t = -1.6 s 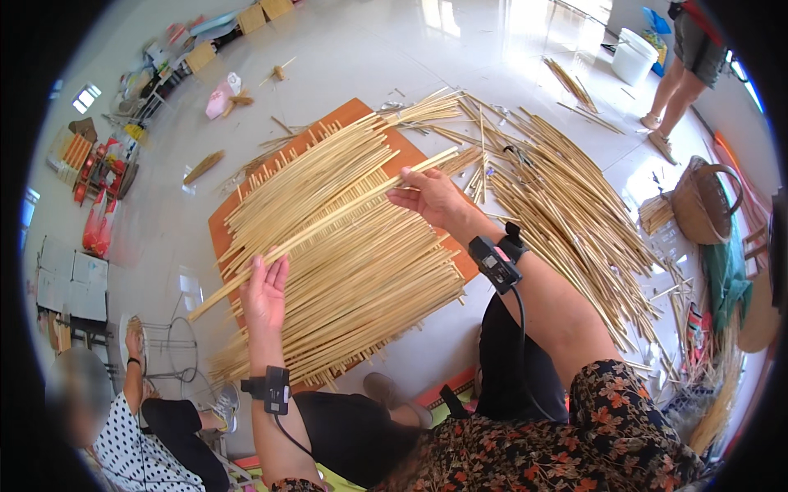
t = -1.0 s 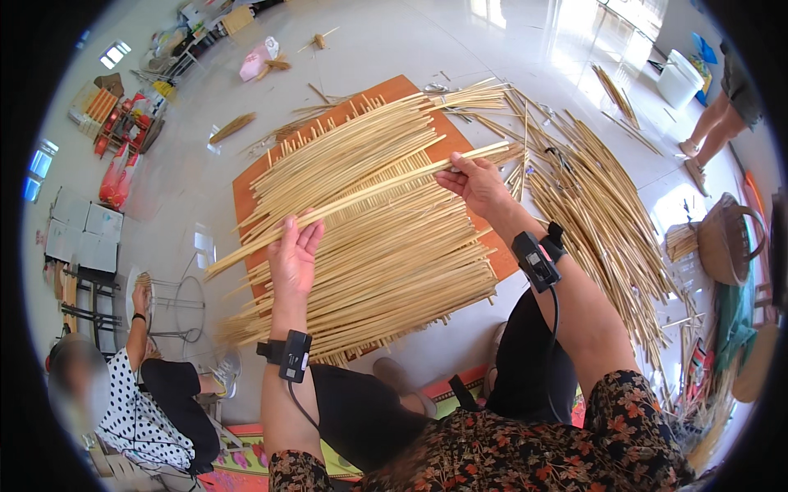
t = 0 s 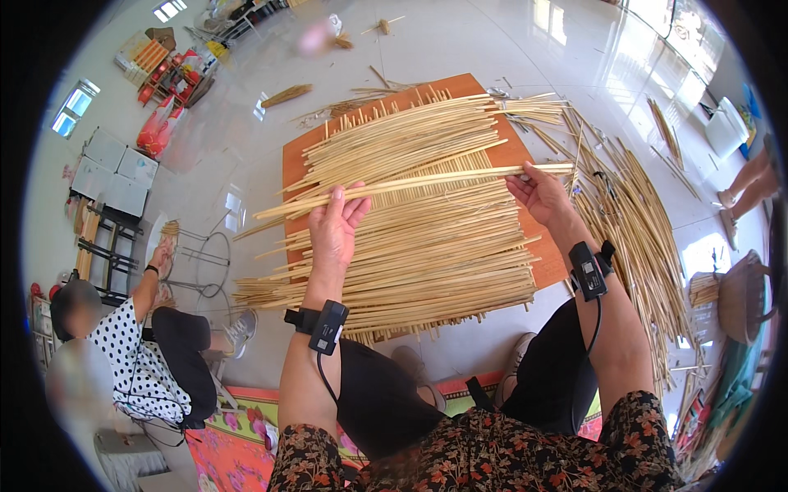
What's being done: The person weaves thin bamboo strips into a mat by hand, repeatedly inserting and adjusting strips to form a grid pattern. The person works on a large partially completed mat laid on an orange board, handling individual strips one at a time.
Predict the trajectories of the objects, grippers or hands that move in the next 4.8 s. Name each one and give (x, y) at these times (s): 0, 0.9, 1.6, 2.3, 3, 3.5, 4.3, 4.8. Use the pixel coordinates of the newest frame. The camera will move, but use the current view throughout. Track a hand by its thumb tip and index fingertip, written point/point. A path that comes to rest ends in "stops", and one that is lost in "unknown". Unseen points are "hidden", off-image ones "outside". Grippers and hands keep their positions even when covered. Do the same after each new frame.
bunch of thin bamboo strips: (406, 183) (410, 183) (422, 181) (438, 193) (447, 151) (453, 148) stops
left hand: (336, 190)/(345, 185) (349, 189)/(356, 187) (289, 185)/(295, 186) (323, 195)/(326, 212) (392, 195)/(391, 178) (395, 200)/(399, 188) (392, 189)/(393, 175) (387, 183)/(390, 171)
right hand: (525, 162)/(520, 167) (520, 161)/(513, 165) (536, 169)/(529, 175) (546, 166)/(540, 171) (559, 158)/(553, 160) (555, 155)/(548, 159) stops

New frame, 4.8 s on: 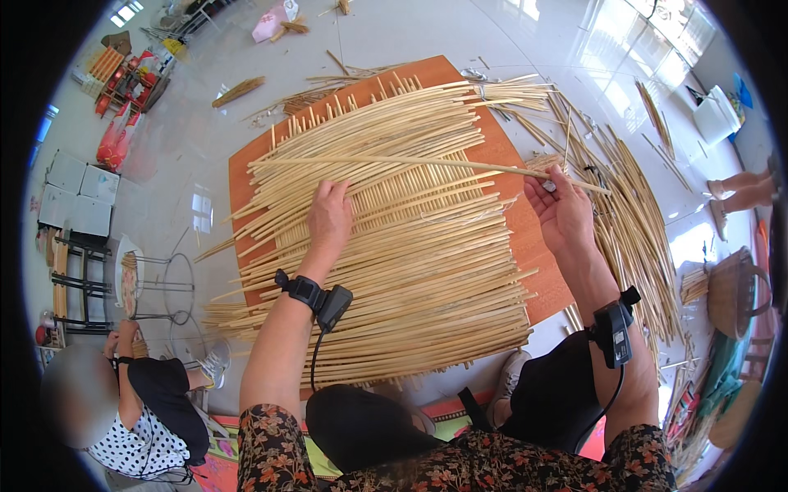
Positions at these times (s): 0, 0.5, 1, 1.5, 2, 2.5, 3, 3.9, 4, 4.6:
bunch of thin bamboo strips: (428, 161) (428, 160) (428, 161) (423, 162) (424, 164) (420, 166) (382, 229) (353, 213) (343, 220) (334, 109)
left hand: (347, 200)/(350, 185) (351, 195)/(351, 193) (353, 202)/(352, 200) (356, 203)/(359, 197) (361, 197)/(360, 193) (350, 184)/(350, 181) (358, 237)/(365, 226) (328, 258)/(346, 237) (320, 256)/(337, 247) (314, 143)/(304, 145)
right hand: (555, 167)/(546, 171) (555, 166)/(547, 171) (555, 167)/(547, 172) (555, 167)/(547, 172) (556, 167)/(546, 171) (551, 167)/(541, 171) (504, 181)/(491, 189) (484, 190)/(469, 199) (479, 201)/(464, 212) (440, 342)/(451, 334)

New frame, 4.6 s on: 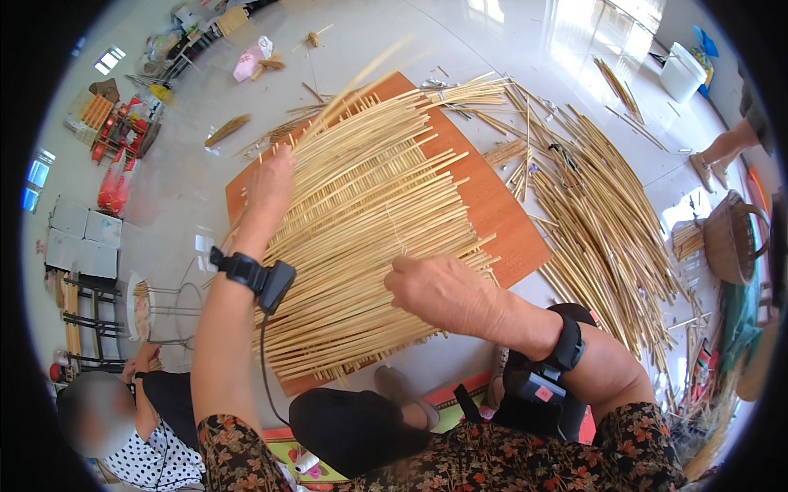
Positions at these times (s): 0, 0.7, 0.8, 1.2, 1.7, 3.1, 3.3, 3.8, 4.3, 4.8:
bunch of thin bamboo strips: (308, 133) (321, 177) stops
pair of thin bamboo strips: hidden hidden hidden (354, 200) (354, 201) (340, 232) (356, 234) (350, 221) (337, 217) (258, 210)
left hand: (290, 159)/(283, 162) (333, 196)/(328, 185) (344, 206)/(341, 198) (354, 215)/(349, 209) (355, 216)/(352, 212) (249, 250)/(254, 253) (264, 249)/(269, 253) (263, 248)/(267, 252) (240, 256)/(246, 260) (87, 277)/(92, 272)
right hand: (402, 300)/(410, 292) (421, 296)/(425, 292) stops

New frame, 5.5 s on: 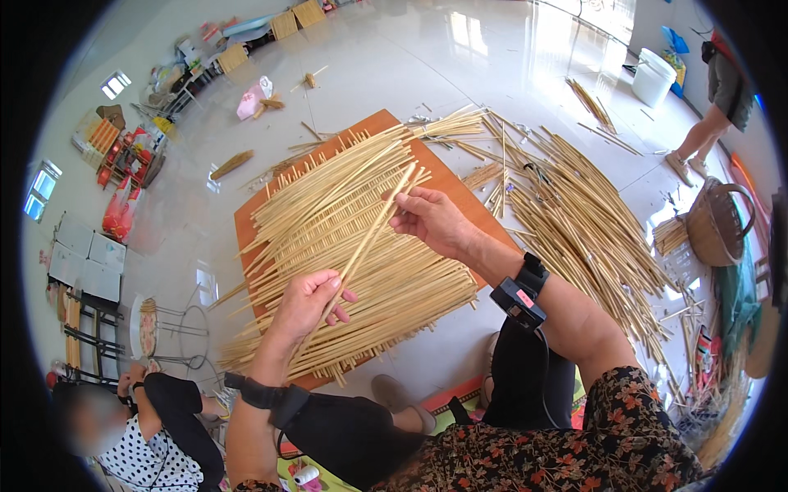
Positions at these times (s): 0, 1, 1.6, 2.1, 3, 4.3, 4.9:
pair of thin bamboo strips: (351, 267) (323, 243) (328, 242) (329, 236) (331, 229) stops
left hand: (336, 279)/(350, 282) (296, 245)/(313, 244) (301, 243)/(311, 241) (309, 236)/(316, 233) (291, 234)/(300, 234) (282, 237)/(295, 235) (283, 237)/(296, 234)
right hand: (399, 194)/(386, 200) (416, 186)/(411, 194) (414, 188)/(407, 194) (418, 183)/(414, 194) (447, 179)/(445, 186) (437, 183)/(434, 189) (438, 183)/(436, 189)

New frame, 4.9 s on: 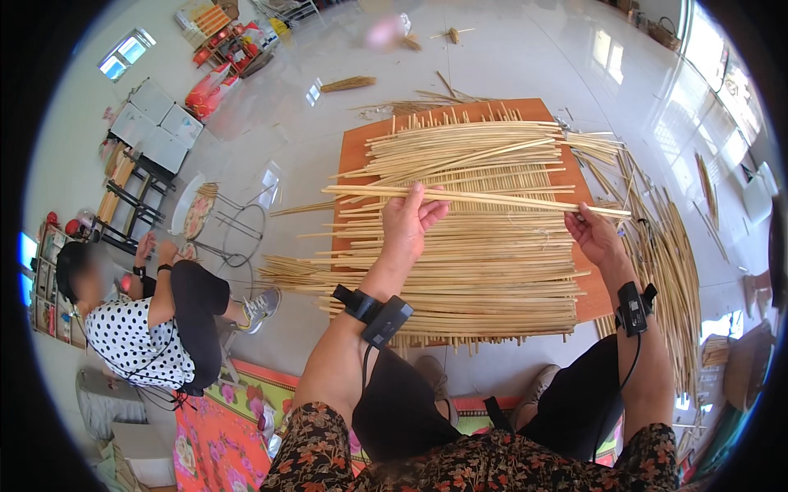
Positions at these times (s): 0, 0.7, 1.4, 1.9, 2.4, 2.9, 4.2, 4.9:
pair of thin bamboo strips: (474, 198) (492, 198) (489, 200) (487, 195) (487, 196) (476, 193) (475, 210) (477, 214)
left hand: (419, 183)/(433, 186) (428, 191)/(434, 192) (424, 188)/(430, 190) (414, 185)/(424, 189) (414, 184)/(424, 187) (422, 185)/(429, 188) (511, 214)/(513, 199) (521, 221)/(525, 208)
right hand: (582, 203)/(577, 207) (569, 195)/(560, 198) (585, 198)/(576, 203) (583, 192)/(574, 194) (589, 194)/(578, 196) (590, 195)/(581, 199) (572, 195)/(555, 202) (564, 200)/(549, 208)

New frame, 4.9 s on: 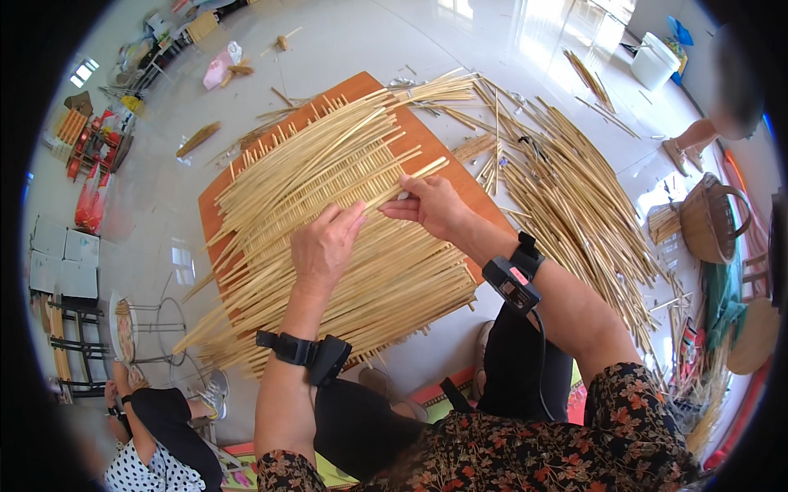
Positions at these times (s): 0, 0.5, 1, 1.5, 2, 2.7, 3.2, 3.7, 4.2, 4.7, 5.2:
pair of thin bamboo strips: (314, 235) (295, 227) (313, 223) (314, 220) (307, 208) (300, 247) (303, 248) (301, 248) (307, 251) (305, 249) (304, 260)
left hand: (360, 220)/(358, 204) (337, 210)/(335, 199) (354, 209)/(353, 199) (358, 209)/(357, 201) (349, 195)/(348, 188) (326, 227)/(318, 209) (325, 233)/(317, 212) (324, 232)/(316, 214) (335, 229)/(325, 215) (331, 229)/(324, 216) (333, 238)/(324, 221)
right hand: (401, 172)/(391, 187) (415, 226)/(407, 223) (398, 242)/(399, 241) (396, 214)/(401, 215) (388, 207)/(389, 210) (367, 245)/(357, 231) (369, 250)/(360, 238) (365, 249)/(359, 239) (369, 240)/(362, 232) (369, 241)/(362, 233) (372, 209)/(371, 218)

